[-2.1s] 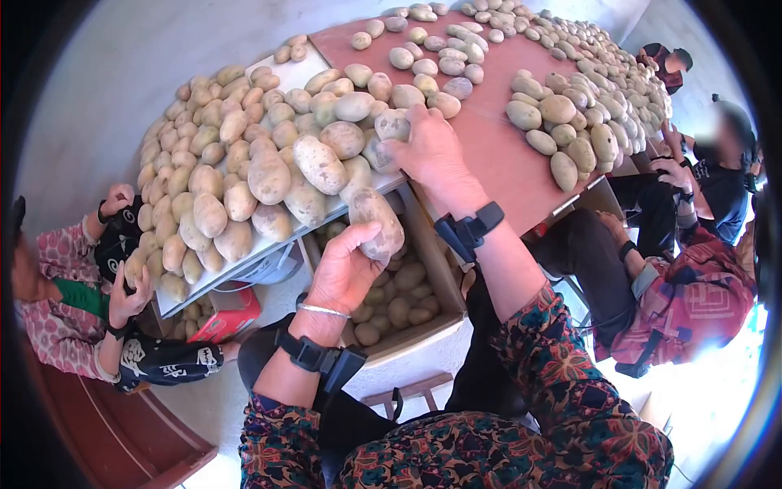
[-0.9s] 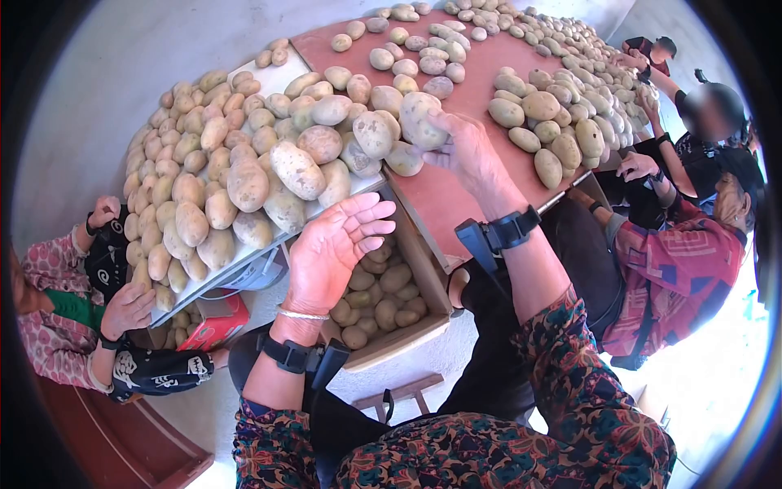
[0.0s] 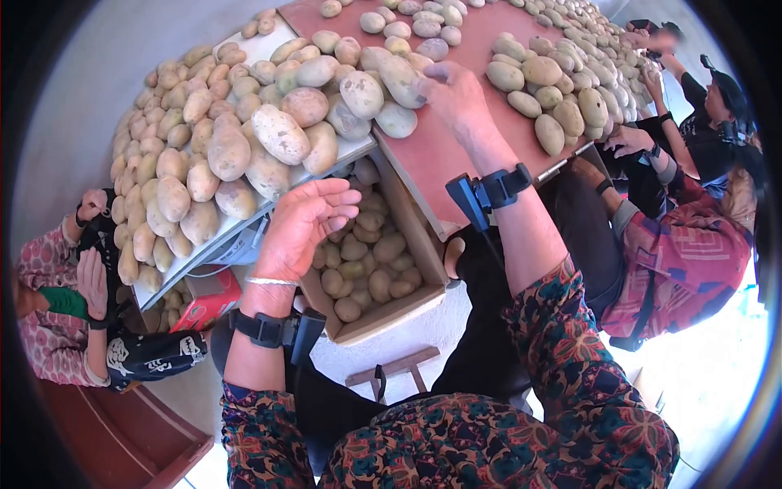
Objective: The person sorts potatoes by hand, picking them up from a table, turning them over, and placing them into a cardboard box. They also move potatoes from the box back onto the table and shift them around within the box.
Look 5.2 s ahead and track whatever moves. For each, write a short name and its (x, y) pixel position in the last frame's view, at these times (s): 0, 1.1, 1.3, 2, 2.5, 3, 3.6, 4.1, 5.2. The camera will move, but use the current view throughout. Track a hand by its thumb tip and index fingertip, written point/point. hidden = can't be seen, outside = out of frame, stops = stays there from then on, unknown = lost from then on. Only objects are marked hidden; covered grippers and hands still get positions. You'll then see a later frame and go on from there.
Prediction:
left hand: (332, 204)/(347, 184) (364, 273)/(349, 263) (364, 272)/(349, 264) (366, 287)/(352, 277) (364, 281)/(349, 272) (361, 284)/(345, 275) (355, 286)/(338, 277) (356, 286)/(339, 276) (388, 245)/(390, 222)
right hand: (418, 82)/(428, 71) (449, 63)/(452, 78) (447, 66)/(446, 79) (442, 70)/(440, 64) (443, 74)/(442, 70) (450, 78)/(450, 69) (433, 77)/(434, 70) (429, 78)/(431, 70) (412, 81)/(405, 74)

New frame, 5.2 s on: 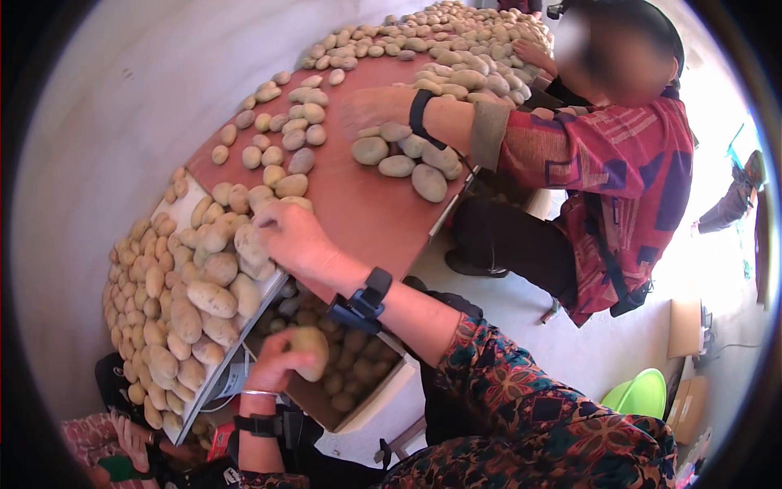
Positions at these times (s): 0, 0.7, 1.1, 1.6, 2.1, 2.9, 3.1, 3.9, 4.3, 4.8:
smooth yellow-green potato: (308, 352) (208, 332) (215, 329) (227, 329) (259, 320) (312, 280) (314, 275) (318, 269) stops
tan oval potato: hidden (234, 301) (305, 199) (319, 233) (317, 237) (318, 237) (324, 233) (319, 235) stops
left hand: (309, 357)/(313, 334) (196, 342)/(202, 305) (208, 335)/(217, 297) (217, 330)/(229, 294) (250, 319)/(259, 293) (328, 292)/(297, 274) (328, 284)/(309, 282) (321, 289)/(306, 278) (321, 297)/(302, 277) (329, 303)/(305, 272)
right hand: (263, 232)/(260, 225) (234, 308)/(239, 283) (295, 193)/(307, 187) (320, 241)/(326, 218) (317, 243)/(335, 228) (326, 248)/(336, 227) (338, 241)/(344, 224) (334, 237)/(337, 223) (332, 235)/(337, 221) (331, 246)/(337, 226)

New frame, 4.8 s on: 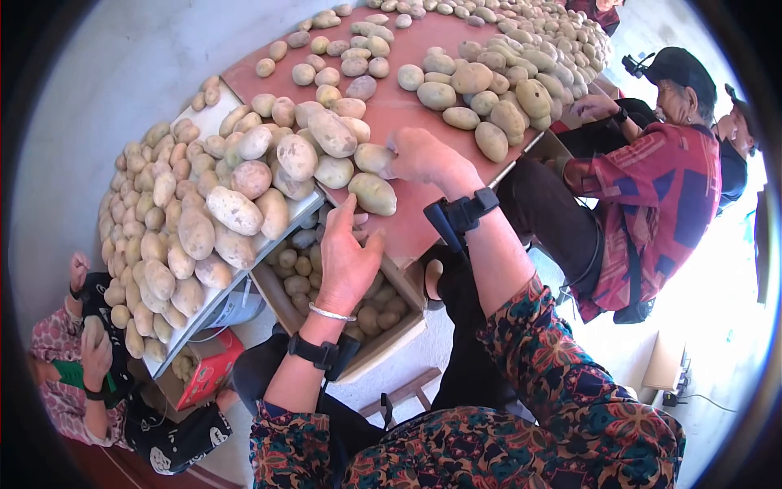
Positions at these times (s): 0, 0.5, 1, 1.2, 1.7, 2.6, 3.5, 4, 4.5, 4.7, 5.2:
left hand: (375, 234)/(354, 195) (374, 236)/(356, 197) (358, 234)/(338, 202) (341, 233)/(331, 216) (317, 253)/(307, 233) (291, 276)/(293, 251) (307, 302)/(303, 298) (341, 308)/(336, 305) (401, 314)/(395, 310) (397, 312)/(392, 307) (359, 292)/(355, 282)
right hand: (388, 174)/(395, 157) (390, 159)/(392, 149) (384, 171)/(391, 153) (388, 148)/(397, 138) (385, 147)/(395, 129) (347, 104)/(345, 108) (335, 113)/(330, 113) (340, 128)/(339, 122) (332, 133)/(332, 127) (335, 141)/(332, 131) (322, 141)/(315, 134)

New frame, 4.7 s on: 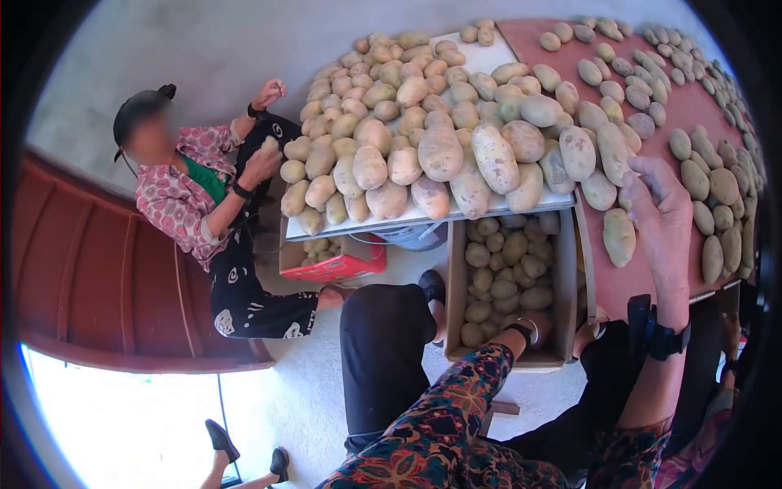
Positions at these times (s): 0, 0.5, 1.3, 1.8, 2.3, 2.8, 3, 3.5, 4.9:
pinkish oval potato: hidden (534, 326) (515, 225) (519, 227) (506, 215) (526, 207) (466, 138) hidden hidden
long tan potato: hidden hidden (556, 195) (560, 197) (610, 132) (629, 139) (628, 136) (611, 140) (610, 150)
left hand: (536, 340)/(535, 332) (546, 314)/(547, 301) (519, 184)/(531, 184) (523, 185)/(533, 187) (504, 173)/(523, 192) (520, 203)/(535, 186) (467, 154)/(471, 122) (404, 104)/(396, 88) (469, 241)/(485, 230)
right hand: (631, 179)/(629, 166) (623, 171)/(617, 157) (551, 231)/(548, 182) (555, 230)/(545, 180) (612, 153)/(621, 135) (651, 119)/(628, 135) (646, 117)/(625, 135) (626, 125)/(613, 129) (642, 124)/(640, 108)

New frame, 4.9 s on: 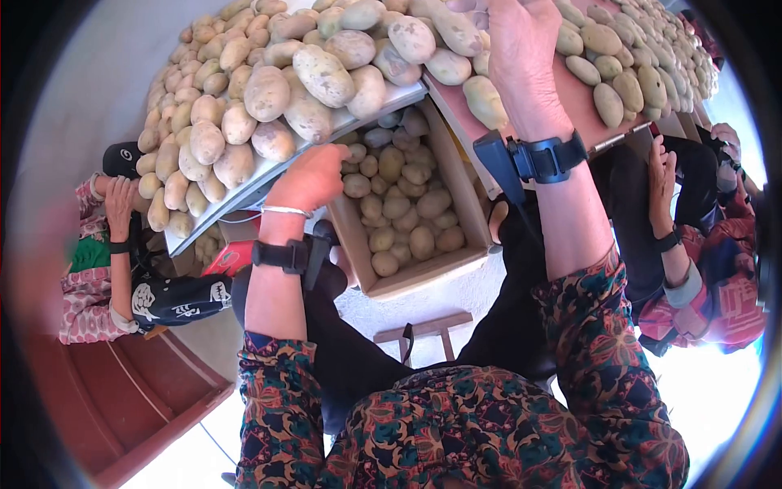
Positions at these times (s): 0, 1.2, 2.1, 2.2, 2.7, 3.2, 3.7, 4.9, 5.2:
small pale potato: hidden hidden hidden hidden (390, 163) (336, 72) hidden hidden hidden
small yellowish potato: hidden hidden hidden hidden (379, 187) (318, 145) (223, 55) hidden hidden
left hand: (330, 172)/(344, 155) (421, 187)/(424, 170) (373, 166)/(354, 156) (370, 171)/(352, 162) (388, 165)/(393, 156) (316, 86)/(323, 61) (197, 38)/(205, 41) (406, 224)/(408, 206) (392, 265)/(395, 259)
right hand: outside outside (503, 6)/outside (501, 6)/outside (522, 12)/(513, 5) (511, 15)/(499, 1) (520, 16)/outside (367, 206)/(370, 195) (394, 209)/(399, 210)

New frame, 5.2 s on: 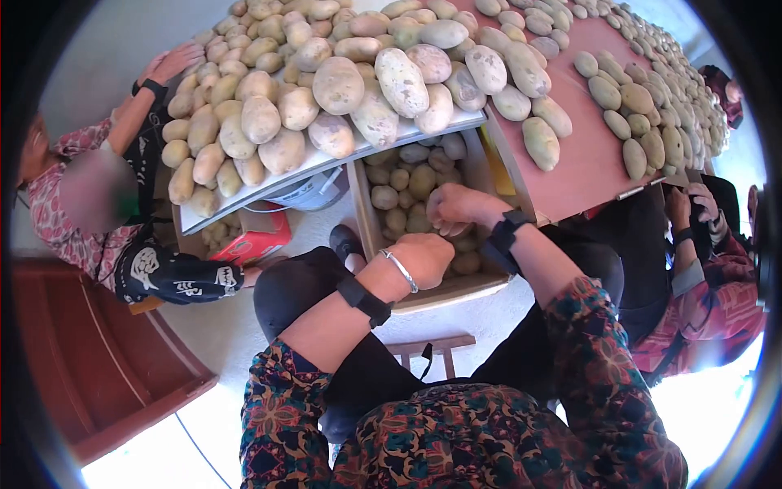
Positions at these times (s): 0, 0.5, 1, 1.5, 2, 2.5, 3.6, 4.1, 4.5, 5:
left hand: (422, 272)/(423, 267) (423, 270)/(425, 270) (427, 269)/(429, 271) (434, 274)/(438, 275) (444, 270)/(443, 272) (439, 268)/(439, 270) (440, 270)/(441, 271) (462, 314)/(447, 297) (453, 306)/(447, 294) (442, 283)/(443, 282)
right hand: (429, 220)/(432, 222) (435, 166)/(435, 153) (405, 148)/(402, 137) (410, 174)/(417, 171) (428, 211)/(448, 215) (429, 202)/(440, 201) (442, 193)/(447, 192) (430, 142)/(431, 132) (437, 179)/(443, 167) (427, 189)/(413, 187)

